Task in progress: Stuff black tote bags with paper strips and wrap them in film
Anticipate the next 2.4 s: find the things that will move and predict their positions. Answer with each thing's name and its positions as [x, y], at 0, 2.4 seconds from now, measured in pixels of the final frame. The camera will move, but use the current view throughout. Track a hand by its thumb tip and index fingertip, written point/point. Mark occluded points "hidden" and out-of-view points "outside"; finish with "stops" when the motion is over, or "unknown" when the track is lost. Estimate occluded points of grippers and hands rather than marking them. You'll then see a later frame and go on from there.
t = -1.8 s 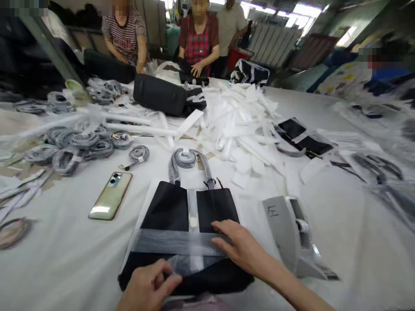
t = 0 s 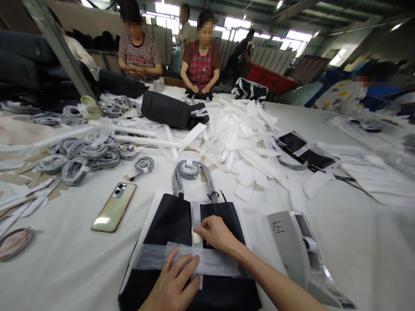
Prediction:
black tote bag with white padding: [191, 251] outside
left hand: [193, 279]/[199, 278] [303, 102]/[284, 98]
right hand: [196, 228]/[201, 237] outside

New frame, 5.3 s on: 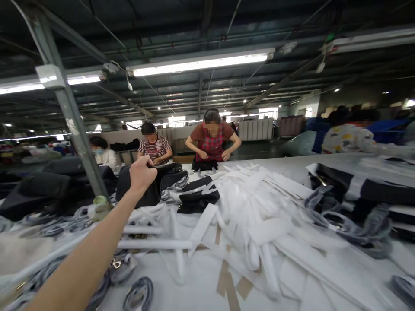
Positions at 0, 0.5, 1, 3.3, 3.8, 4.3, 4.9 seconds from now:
black tote bag: [146, 185] hidden hidden hidden hidden outside outside

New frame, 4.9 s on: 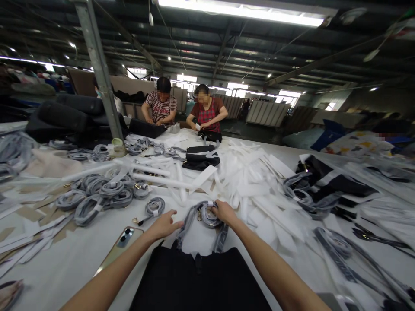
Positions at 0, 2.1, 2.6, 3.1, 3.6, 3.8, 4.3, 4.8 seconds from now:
black tote bag: [198, 283] outside outside outside outside outside outside outside
left hand: [185, 225]/[179, 214] [172, 212]/[172, 208] outside unknown
right hand: [212, 208]/[215, 205] [258, 248]/[256, 241] outside outside outside outside outside outside

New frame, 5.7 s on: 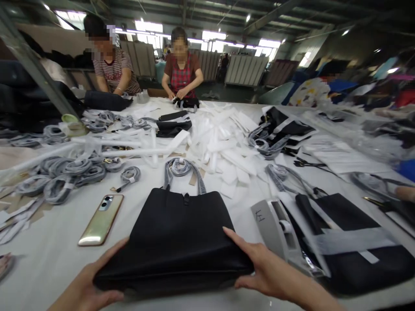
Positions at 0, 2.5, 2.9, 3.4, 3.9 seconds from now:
black tote bag: [178, 242] [197, 236] [195, 234] [190, 233] [185, 235]
left hand: [126, 285]/[124, 237] [226, 262]/[242, 228] [237, 280]/[233, 249] [217, 230]/[220, 226] [230, 235]/[222, 224]
right hand: [237, 284]/[225, 226] [249, 305]/[238, 255] [237, 273]/[241, 269] [239, 271]/[245, 271] [243, 259]/[245, 267]

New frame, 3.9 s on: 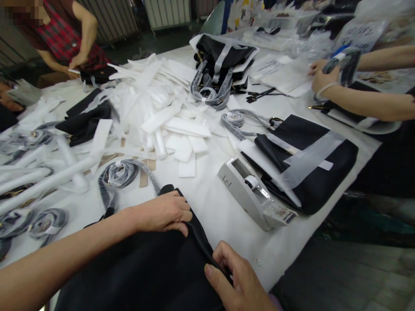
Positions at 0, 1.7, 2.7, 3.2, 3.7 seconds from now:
black tote bag: [139, 268] [138, 282] [150, 266] [146, 269] [153, 264]
left hand: [190, 237]/[180, 226] outside [88, 305]/[89, 293] [81, 307]/[84, 291] [87, 295]/[88, 282]

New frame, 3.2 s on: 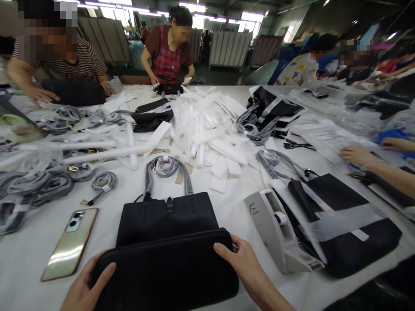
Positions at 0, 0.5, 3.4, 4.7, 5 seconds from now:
black tote bag: [169, 255] [172, 254] [147, 196] [168, 223] [162, 244]
rolled white paper strip: hidden hidden [89, 93] [158, 220] [158, 222]
left hand: [113, 261]/[110, 251] [120, 252]/[117, 244] [90, 119]/[88, 118] [169, 247]/[163, 226] [168, 262]/[159, 238]
right hand: [216, 243]/[214, 238] [211, 222]/[215, 220] unknown

